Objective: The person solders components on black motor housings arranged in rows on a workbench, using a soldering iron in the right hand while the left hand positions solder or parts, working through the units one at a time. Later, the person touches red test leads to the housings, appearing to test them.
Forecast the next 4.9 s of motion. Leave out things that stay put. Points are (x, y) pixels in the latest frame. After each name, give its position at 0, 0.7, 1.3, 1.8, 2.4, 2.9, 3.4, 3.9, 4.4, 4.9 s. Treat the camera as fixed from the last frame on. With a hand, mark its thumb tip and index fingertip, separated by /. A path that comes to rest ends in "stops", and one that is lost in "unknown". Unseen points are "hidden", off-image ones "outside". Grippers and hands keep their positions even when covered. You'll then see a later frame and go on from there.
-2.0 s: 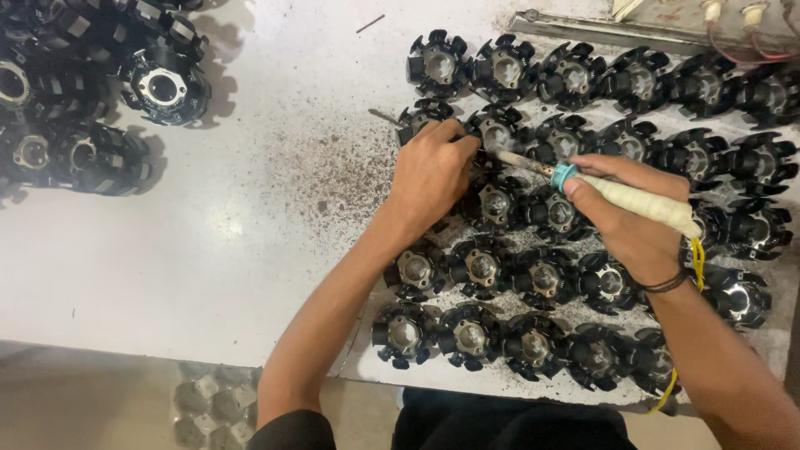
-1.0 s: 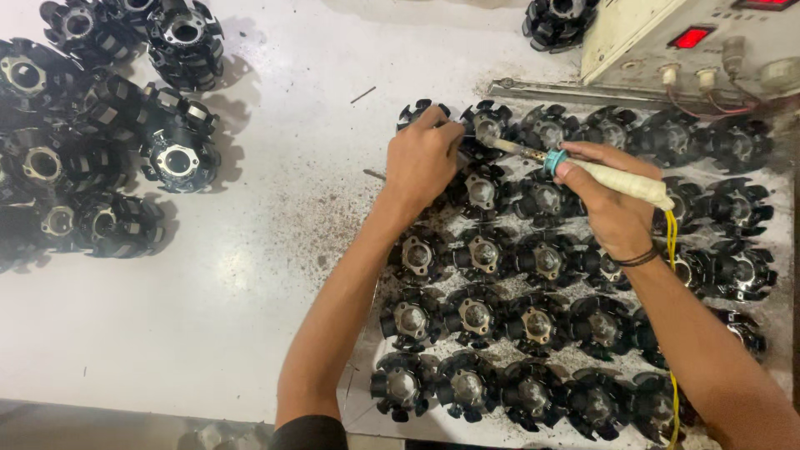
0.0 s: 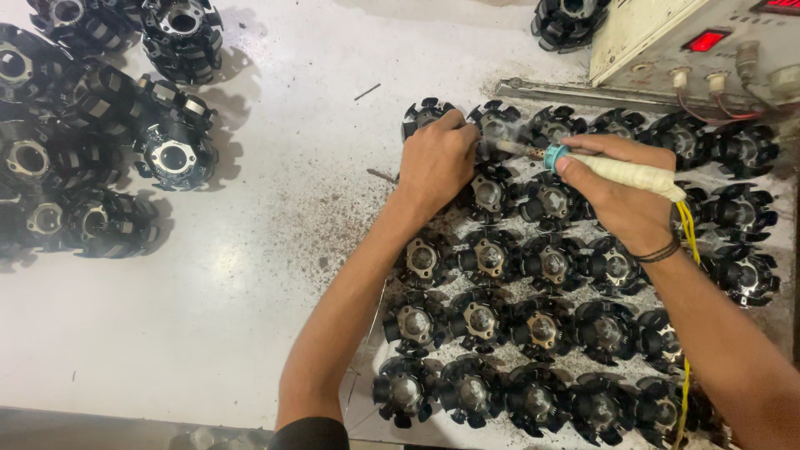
soldering iron with teal collar and yellow cord: (590, 166) (574, 165) (539, 138) (532, 124) (547, 213) (540, 218) (529, 202) (550, 286) (544, 299) (572, 290)
thin solder wire: (479, 139) (417, 126) (421, 136) (429, 136) (412, 190) (420, 201) (425, 197) (416, 248) (422, 263) (398, 289)
left hand: (470, 144)/(466, 143) (411, 141)/(420, 133) (416, 139)/(423, 131) (430, 140)/(432, 132) (393, 214)/(412, 189) (416, 206)/(421, 197) (416, 203)/(426, 197) (400, 267)/(411, 250) (417, 276)/(424, 261) (395, 294)/(400, 283)
right hand: (563, 161)/(567, 140) (553, 163)/(553, 143) (515, 141)/(514, 121) (507, 128)/(504, 112) (528, 214)/(528, 191) (520, 219)/(518, 195) (503, 206)/(502, 184) (534, 284)/(532, 262) (521, 295)/(518, 270) (550, 290)/(543, 263)

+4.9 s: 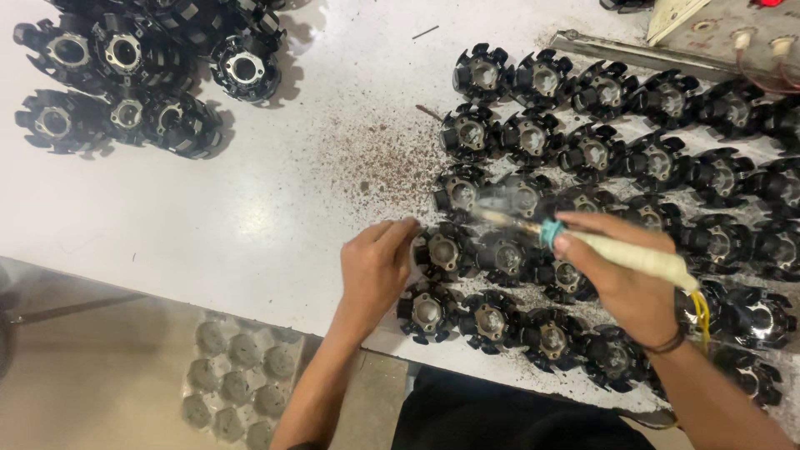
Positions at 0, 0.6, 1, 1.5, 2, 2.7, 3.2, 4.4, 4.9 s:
soldering iron with teal collar and yellow cord: (582, 243) (544, 320) (515, 320) (534, 380) (516, 394) (695, 394) outside outside hidden
soldering iron with cream handle and green cord: hidden hidden hidden hidden hidden hidden outside (697, 433) (567, 336)
thin solder wire: (415, 228) (424, 270) (427, 267) (403, 318) (407, 328) (429, 398) (499, 391) (598, 393) (569, 366)
left hand: (412, 232)/(418, 221) (421, 279)/(428, 266) (424, 285)/(433, 267) (396, 333)/(404, 320) (403, 340)/(413, 327) (416, 388)/(427, 394) (501, 388)/(501, 384) (587, 397)/(597, 398) (560, 354)/(572, 353)
right hand: (561, 239)/(558, 216) (525, 315)/(528, 291) (495, 320)/(499, 293) (521, 376)/(522, 352) (492, 386)/(496, 360) (683, 393)/(688, 361) outside (689, 449)/(721, 434) (578, 382)/(583, 302)

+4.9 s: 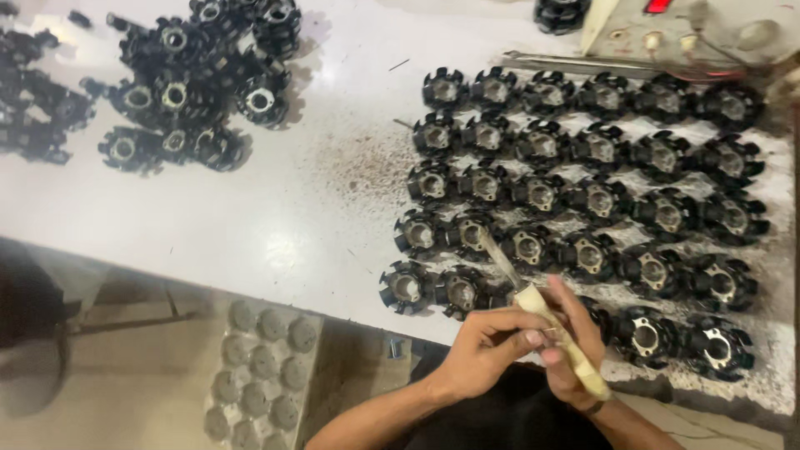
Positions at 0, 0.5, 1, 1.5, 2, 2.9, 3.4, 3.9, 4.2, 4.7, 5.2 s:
soldering iron with cream handle and green cord: (542, 315) (504, 316) (498, 311) (495, 312) (496, 315) (509, 269) (506, 254) (512, 258) (512, 257) (508, 255) (515, 210)
thin solder wire: (540, 337) (385, 305) (389, 305) (387, 304) (388, 309) (397, 244) (401, 254) (400, 253) (401, 252) (401, 250) (408, 188)
left hand: (530, 326)/(543, 327) (392, 314)/(394, 299) (396, 320)/(397, 303) (389, 323)/(394, 303) (392, 322)/(395, 303) (402, 254)/(404, 239) (406, 269)/(410, 254) (410, 267)/(410, 252) (409, 267)/(410, 252) (409, 257)/(406, 248) (410, 198)/(420, 182)
right hand: (550, 352)/(555, 284) (501, 320)/(490, 304) (491, 315)/(479, 303) (489, 313)/(477, 298) (488, 316)/(476, 302) (504, 268)/(494, 255) (501, 256)/(489, 243) (505, 258)/(493, 244) (506, 256)/(495, 243) (504, 256)/(492, 244) (510, 206)/(501, 198)

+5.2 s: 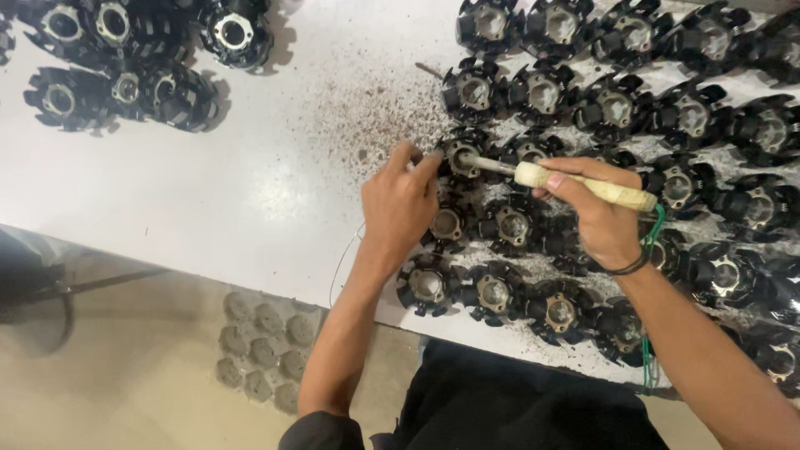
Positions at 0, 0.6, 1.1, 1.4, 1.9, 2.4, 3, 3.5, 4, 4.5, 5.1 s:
soldering iron with cream handle and green cord: (558, 181) (555, 186) (559, 182) (557, 184) (593, 167) (560, 116) (558, 120) (558, 117) (567, 113) (565, 53) (567, 50)
thin solder wire: (430, 155) (435, 160) (436, 161) (434, 158) (431, 159) (441, 89) (448, 88) (443, 94) (446, 86) (452, 12) (458, 26)
left hand: (432, 167)/(445, 147) (434, 175)/(444, 165) (434, 179)/(445, 162) (438, 171)/(443, 162) (435, 174)/(440, 166) (437, 97)/(452, 83) (439, 101)/(450, 98) (441, 104)/(447, 101) (446, 98)/(446, 98) (451, 11)/(469, 2) (450, 34)/(461, 31)
right hand: (554, 178)/(543, 166) (549, 184)/(538, 171) (557, 181)/(547, 167) (553, 182)/(542, 166) (594, 165)/(583, 146) (557, 113)/(546, 99) (554, 117)/(541, 106) (553, 113)/(543, 101) (562, 107)/(549, 95) (559, 46)/(552, 38) (562, 46)/(553, 39)

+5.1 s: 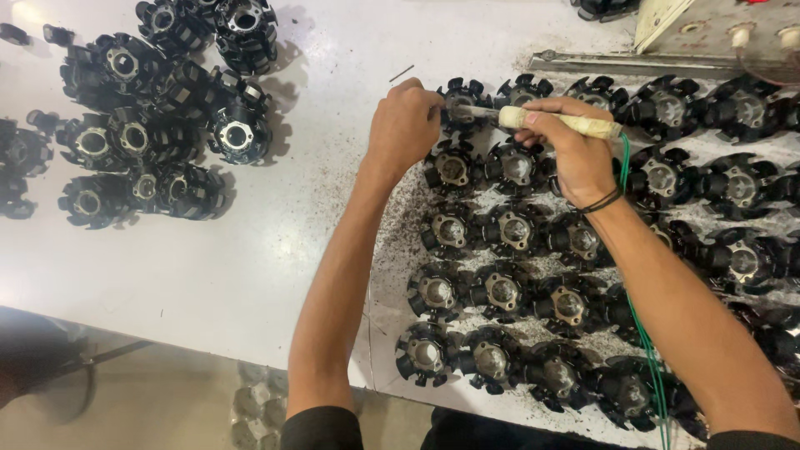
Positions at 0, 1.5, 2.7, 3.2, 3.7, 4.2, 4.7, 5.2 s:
soldering iron with cream handle and green cord: (538, 120) (539, 119) (597, 128) (605, 125) (631, 112) (598, 189) stops
thin solder wire: (438, 104) (440, 99) (495, 93) (494, 95) (489, 86) (486, 159) stops
left hand: (432, 112)/(441, 107) (439, 108)/(441, 108) (488, 100)/(498, 101) (490, 102)/(497, 103) (488, 101)/(487, 99) (483, 168)/(490, 159) (481, 164)/(490, 159) (482, 168)/(486, 165)
right hand: (532, 117)/(524, 111) (533, 113)/(521, 108) (594, 122)/(585, 116) (599, 119)/(591, 110) (629, 106)/(622, 94) (593, 183)/(584, 171) stops

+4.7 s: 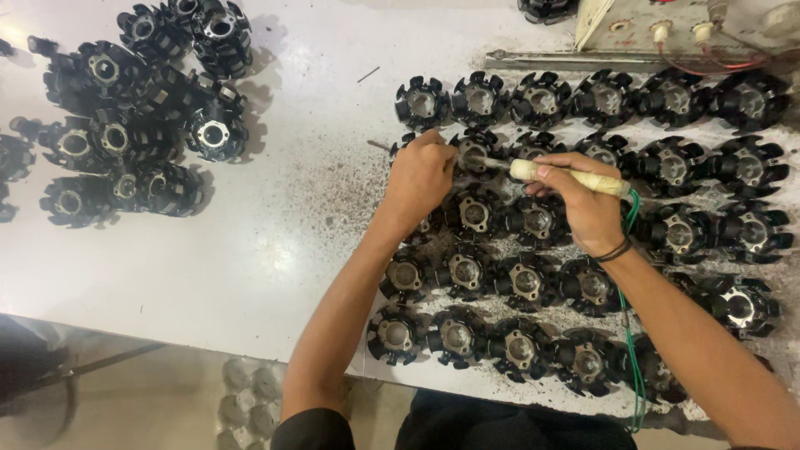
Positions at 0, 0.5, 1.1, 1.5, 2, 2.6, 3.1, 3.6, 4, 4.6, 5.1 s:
soldering iron with cream handle and green cord: (550, 174) (550, 174) (552, 173) (558, 241) (550, 239) (549, 250) (557, 242) (554, 244) (614, 256) (553, 315) (548, 315)
thin solder wire: (451, 150) (451, 152) (454, 147) (448, 205) (454, 213) (455, 209) (453, 211) (453, 204) (419, 226) (442, 278) (445, 276)
left hand: (448, 159)/(456, 155) (449, 163)/(452, 161) (452, 154)/(453, 152) (442, 219)/(452, 210) (448, 221)/(456, 214) (451, 216)/(454, 214) (451, 226)/(455, 219) (449, 222)/(455, 210) (426, 243)/(428, 234) (441, 290)/(447, 276) (440, 292)/(449, 277)
right hand: (545, 171)/(537, 162) (547, 171)/(541, 161) (550, 169)/(541, 160) (553, 241)/(545, 227) (548, 236)/(540, 224) (541, 249)/(537, 232) (554, 240)/(547, 226) (549, 244)/(542, 229) (612, 253)/(603, 237) (550, 315)/(543, 296) (543, 315)/(535, 296)

